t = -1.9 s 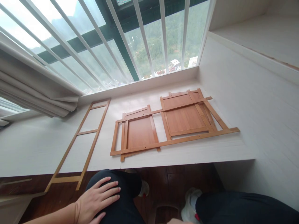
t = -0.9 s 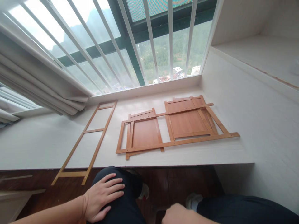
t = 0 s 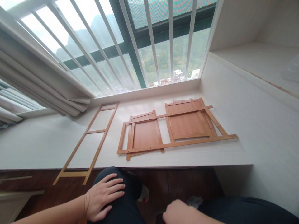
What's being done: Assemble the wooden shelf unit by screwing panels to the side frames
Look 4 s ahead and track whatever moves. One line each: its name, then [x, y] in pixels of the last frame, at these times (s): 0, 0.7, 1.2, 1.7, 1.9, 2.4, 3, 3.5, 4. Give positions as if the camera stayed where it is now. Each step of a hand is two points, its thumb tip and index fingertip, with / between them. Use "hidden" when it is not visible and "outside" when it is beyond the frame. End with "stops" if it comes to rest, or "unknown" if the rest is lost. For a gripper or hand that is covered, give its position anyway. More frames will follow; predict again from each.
wooden ladder-like side frame: [169, 130] [169, 130] [169, 130] [170, 130] [170, 135] [171, 135] [206, 95] [225, 105] hidden
right hand: [171, 222]/outside outside [166, 223]/[169, 215] [180, 151]/[176, 144] [181, 152]/[177, 149] [173, 154]/[178, 153] [236, 91]/[238, 101] [220, 90]/[229, 89] unknown

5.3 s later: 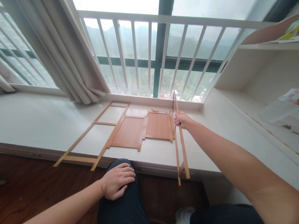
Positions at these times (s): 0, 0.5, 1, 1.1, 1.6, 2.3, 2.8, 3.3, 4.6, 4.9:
wooden ladder-like side frame: [178, 129] [181, 127] [184, 126] [184, 126] [186, 124] [188, 125] [192, 124] [190, 129] [194, 130] [192, 125]
wooden shelf panel: [158, 126] [158, 126] [158, 126] [158, 126] [158, 126] [157, 124] [159, 124] [160, 122] [161, 134] [159, 134]
left hand: [124, 189]/[136, 183] [126, 186]/[136, 183] [169, 161]/[171, 149] [176, 162]/[177, 152] [180, 164]/[174, 162] [187, 167]/[180, 165] [193, 172]/[188, 170] [189, 168]/[181, 167] [183, 165]/[178, 165] [181, 163]/[176, 163]

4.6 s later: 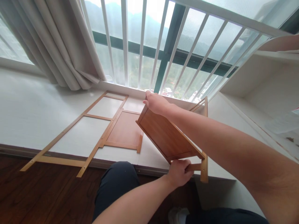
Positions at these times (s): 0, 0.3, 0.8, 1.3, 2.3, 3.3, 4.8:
wooden ladder-like side frame: [201, 134] [198, 129] [195, 127] [194, 127] [203, 127] [212, 132] [225, 140]
wooden shelf panel: [166, 136] [163, 134] [160, 134] [160, 132] [163, 129] [166, 135] [173, 141]
left hand: [191, 172]/[186, 172] [188, 169]/[183, 169] [186, 166]/[182, 167] [187, 162]/[185, 167] [193, 159]/[189, 169] [175, 136]/[178, 122] [199, 145]/[191, 144]
right hand: [145, 101]/[146, 99] [147, 110]/[146, 107] [157, 126]/[159, 126] [169, 134]/[173, 138] [178, 135]/[179, 138] [180, 134]/[178, 135] [235, 126]/[215, 139]

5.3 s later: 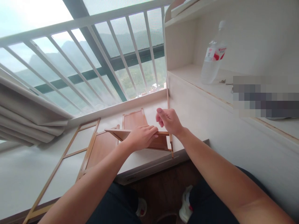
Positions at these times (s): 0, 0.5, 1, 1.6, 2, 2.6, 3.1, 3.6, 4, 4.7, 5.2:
wooden shelf panel: [141, 140] [141, 137] [139, 137] [136, 136] stops
small metal screw: hidden hidden hidden hidden hidden hidden hidden [193, 116] [176, 133] [173, 133] [173, 133]
left hand: [157, 135]/[154, 136] [171, 141]/[168, 131] [177, 142]/[176, 126] [178, 137]/[175, 130] [178, 137]/[176, 129] [179, 138]/[176, 128] [179, 138]/[176, 126] [179, 138]/[175, 124] [178, 138]/[175, 122] [173, 145]/[172, 126] [167, 133]/[171, 127]
right hand: [158, 109]/[159, 124] [172, 105]/[165, 121] [184, 119]/[178, 121] [201, 117]/[198, 118] [228, 84]/[231, 82] [229, 87]/[231, 83] [228, 74]/[231, 73] [196, 111]/[195, 115] [179, 130]/[178, 131] [176, 132]/[175, 133] [175, 132]/[174, 133]

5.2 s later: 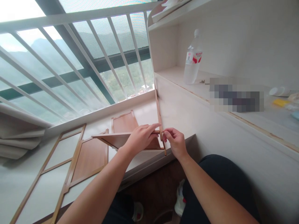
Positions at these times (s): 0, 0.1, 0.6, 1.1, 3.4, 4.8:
wooden ladder-like side frame: [159, 118] [160, 119] [161, 118] [161, 117] [161, 112] [159, 111]
left hand: [156, 133]/[161, 126] [157, 133]/[162, 127] [157, 135]/[162, 128] [157, 135]/[164, 125] [166, 134]/[164, 119] [165, 134]/[164, 119]
right hand: [164, 131]/[163, 132] [165, 131]/[163, 132] [166, 132]/[165, 133] [165, 132]/[164, 133] outside/[273, 65] [249, 61]/[246, 66]

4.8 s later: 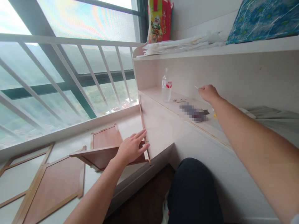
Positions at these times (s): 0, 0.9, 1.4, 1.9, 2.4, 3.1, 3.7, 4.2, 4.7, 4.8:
wooden shelf panel: [108, 156] [112, 155] [113, 152] stops
metal hex key: [197, 88] [156, 135] [154, 140] stops
right hand: [199, 91]/[198, 94] [160, 136]/[158, 136] [158, 140]/[156, 142] [158, 140]/[156, 141] [158, 140]/[155, 141] [156, 138]/[156, 142] [157, 141]/[156, 143] [156, 139]/[157, 143] [157, 139]/[157, 141] [156, 140]/[157, 140]

